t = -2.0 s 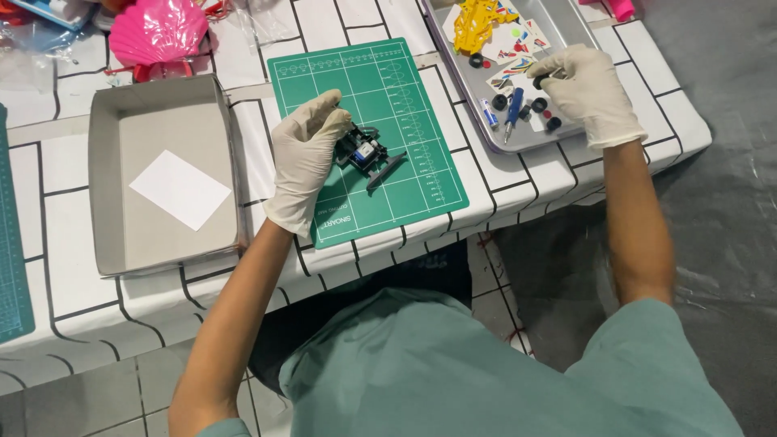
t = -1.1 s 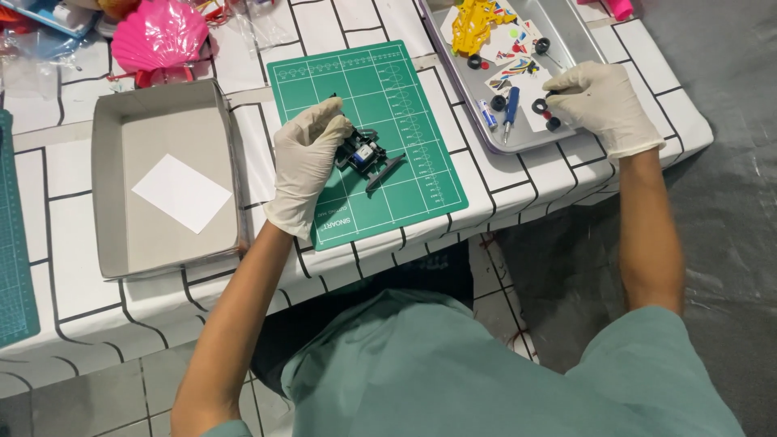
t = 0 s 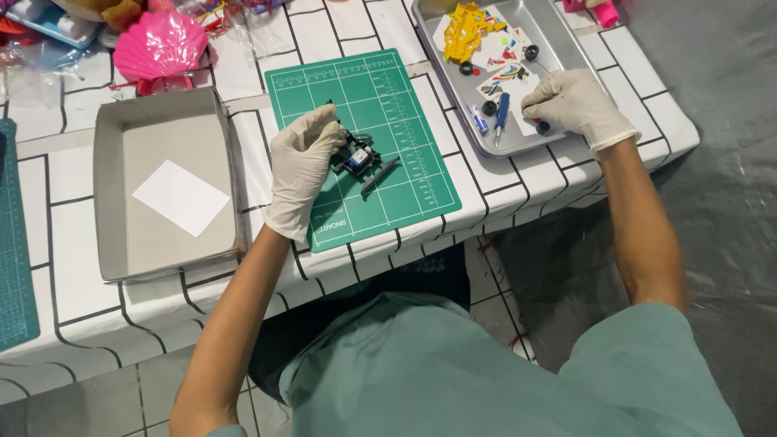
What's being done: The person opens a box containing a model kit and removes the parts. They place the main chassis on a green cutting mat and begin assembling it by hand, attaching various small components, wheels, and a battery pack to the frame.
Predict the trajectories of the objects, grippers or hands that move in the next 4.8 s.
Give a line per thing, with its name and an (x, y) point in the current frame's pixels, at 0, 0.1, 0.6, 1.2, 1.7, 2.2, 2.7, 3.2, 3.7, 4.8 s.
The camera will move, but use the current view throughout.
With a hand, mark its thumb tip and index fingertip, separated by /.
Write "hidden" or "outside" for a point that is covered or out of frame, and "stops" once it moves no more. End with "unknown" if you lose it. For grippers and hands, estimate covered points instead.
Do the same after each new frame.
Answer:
small black wheel: (529, 113) (531, 108) (443, 108) (350, 129) (343, 133) (337, 130) (481, 83) (533, 105) stops
left hand: (338, 125)/(333, 107) (338, 124)/(333, 106) (363, 139)/(346, 111) (352, 134)/(342, 120) (350, 135)/(344, 120) (338, 131)/(319, 99) (342, 133)/(287, 85) (340, 132)/(300, 88) (341, 137)/(319, 98) (341, 133)/(320, 101)
right hand: (523, 116)/(521, 110) (529, 109)/(522, 97) (433, 121)/(430, 93) (338, 142)/(342, 113) (340, 138)/(337, 117) (339, 139)/(331, 105) (482, 91)/(471, 72) (538, 132)/(540, 123) (469, 68)/(463, 57) (464, 69)/(464, 70)

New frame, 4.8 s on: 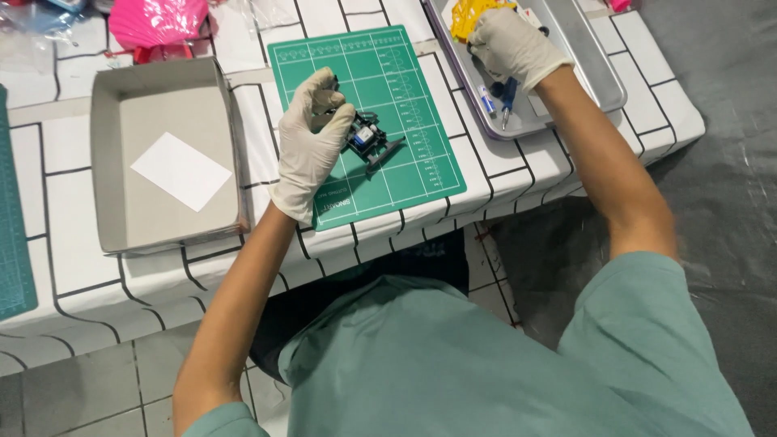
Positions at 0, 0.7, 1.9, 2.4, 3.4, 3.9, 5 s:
small black wheel: (474, 47) (475, 65) hidden hidden hidden hidden (525, 81)
left hand: (351, 105)/(329, 72) (350, 104)/(333, 73) (348, 102)/(332, 72) (351, 104)/(336, 72) (343, 97)/(327, 70) (343, 99)/(327, 70) (335, 93)/(322, 70)
right hand: (475, 47)/(474, 48) (476, 63)/(468, 59) (495, 64)/(488, 75) (467, 57)/(463, 48) (473, 73)/(471, 74) (501, 31)/(490, 30) (569, 36)/(549, 40)

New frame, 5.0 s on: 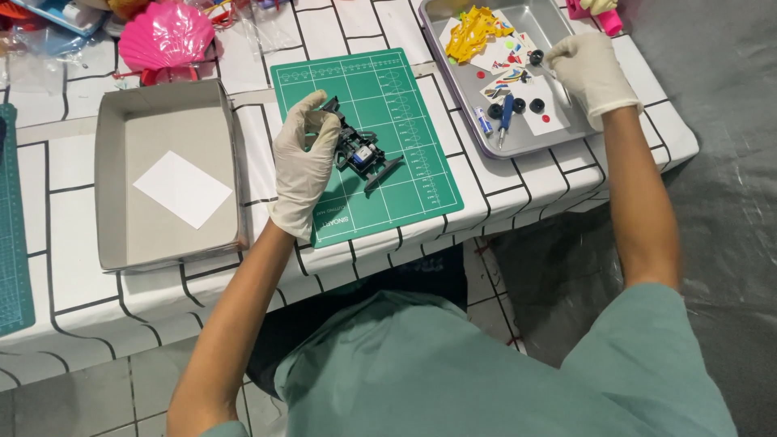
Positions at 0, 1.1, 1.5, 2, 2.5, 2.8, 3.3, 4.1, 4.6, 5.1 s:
black wheel with metal axle: (535, 57) hidden hidden (340, 120) (330, 124) (329, 124) (339, 133) (341, 123) (346, 118) (353, 100)
left hand: (334, 116)/(322, 94) (340, 118)/(331, 97) (370, 137)/(354, 117) (339, 125)/(340, 97) (333, 113)/(328, 104) (333, 116)/(330, 106) (342, 123)/(345, 116) (342, 122)/(345, 101) (342, 121)/(345, 94) (332, 120)/(323, 90)
right hand: (560, 60)/(542, 64) (525, 40)/(516, 22) (345, 117)/(340, 93) (368, 98)/(365, 93) (351, 123)/(348, 122) (354, 124)/(348, 126) (366, 122)/(360, 128) (375, 115)/(349, 118) (371, 129)/(358, 121) (373, 109)/(361, 100)

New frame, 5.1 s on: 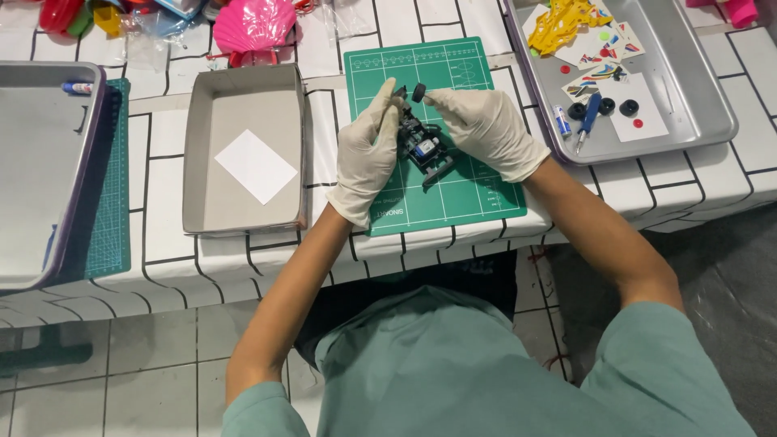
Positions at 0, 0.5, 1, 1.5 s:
black wheel with metal axle: (419, 92) (416, 117) (455, 89) (455, 146)
left hand: (395, 113)/(390, 82) (419, 127)/(414, 103) (398, 161)/(428, 109) (430, 152)/(404, 118)
right hand: (438, 104)/(427, 94) (420, 123)/(409, 101) (450, 89)/(448, 69) (462, 152)/(451, 140)

